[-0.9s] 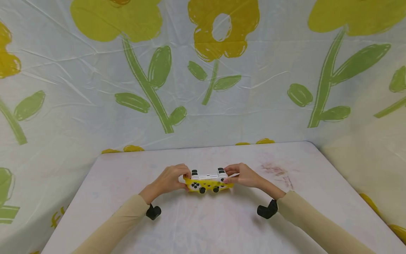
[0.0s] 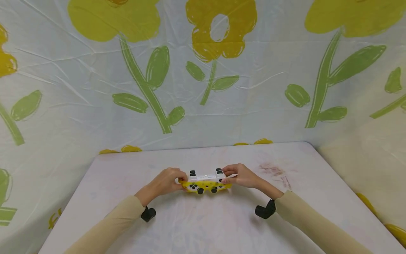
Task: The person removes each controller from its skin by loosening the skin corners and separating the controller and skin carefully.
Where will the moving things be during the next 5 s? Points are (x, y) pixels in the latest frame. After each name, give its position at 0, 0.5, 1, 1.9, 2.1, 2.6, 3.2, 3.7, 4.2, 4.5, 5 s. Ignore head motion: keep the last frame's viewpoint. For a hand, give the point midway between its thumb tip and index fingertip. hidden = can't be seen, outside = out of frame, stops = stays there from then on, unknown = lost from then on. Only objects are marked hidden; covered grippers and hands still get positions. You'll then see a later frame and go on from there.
white game controller: (206, 181) (206, 181) (207, 182) (206, 181) (206, 180) (205, 177) (205, 176) (208, 173) stops
left hand: (192, 188) (191, 188) (191, 192) (189, 191) (191, 189) (192, 183) (193, 177) (198, 172) (202, 168) (201, 171) (201, 172)
right hand: (228, 177) (228, 177) (228, 177) (227, 176) (227, 176) (227, 173) (227, 172) (229, 168) stops

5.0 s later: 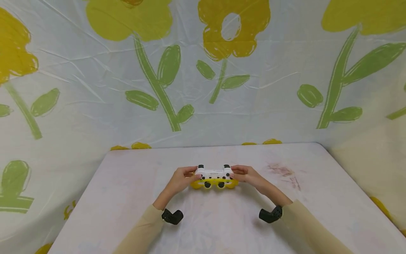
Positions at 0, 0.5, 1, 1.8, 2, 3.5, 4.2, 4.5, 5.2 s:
right hand: (236, 171) (237, 172) (239, 172) (230, 176) (230, 177) (229, 179) (227, 179) (227, 179) (228, 184)

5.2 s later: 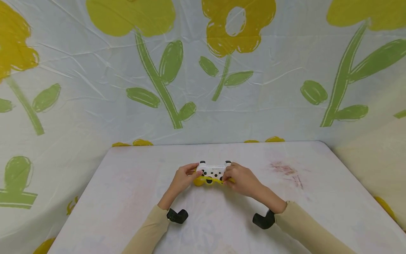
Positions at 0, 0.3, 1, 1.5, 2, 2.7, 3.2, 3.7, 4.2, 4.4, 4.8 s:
yellow silicone controller skin: (214, 181) (214, 182) (214, 182) (214, 181) (212, 180) (206, 182) stops
right hand: (231, 184) (232, 187) (232, 185) (233, 183) (224, 181) (219, 180) (219, 180) (219, 179) (218, 181) (219, 183) (219, 186)

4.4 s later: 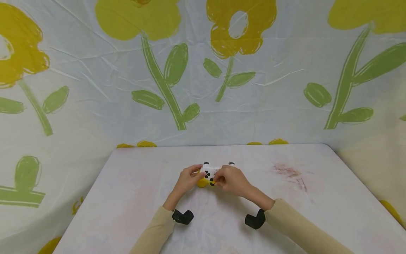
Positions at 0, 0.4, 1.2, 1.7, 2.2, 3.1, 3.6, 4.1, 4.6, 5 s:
yellow silicone controller skin: (208, 182) (209, 183) (208, 183) (208, 182) (218, 183) stops
right hand: (222, 184) (222, 187) (223, 186) (223, 183) (233, 174) (246, 174) (245, 178) stops

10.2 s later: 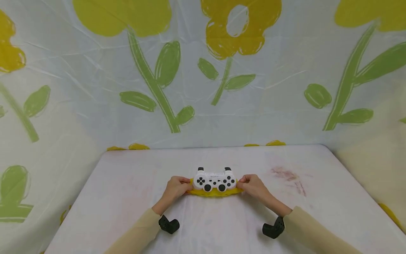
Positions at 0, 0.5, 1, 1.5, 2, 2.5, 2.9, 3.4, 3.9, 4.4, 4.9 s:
white game controller: (214, 180) (214, 178) (213, 176) (214, 176) (215, 176) (215, 175) (215, 175) (216, 174) (214, 175) (213, 174) (212, 172)
yellow silicone controller skin: (214, 193) (214, 191) (213, 190) (214, 190) (215, 190) (216, 189) (216, 189) (217, 187) (215, 188) (215, 183) (212, 180)

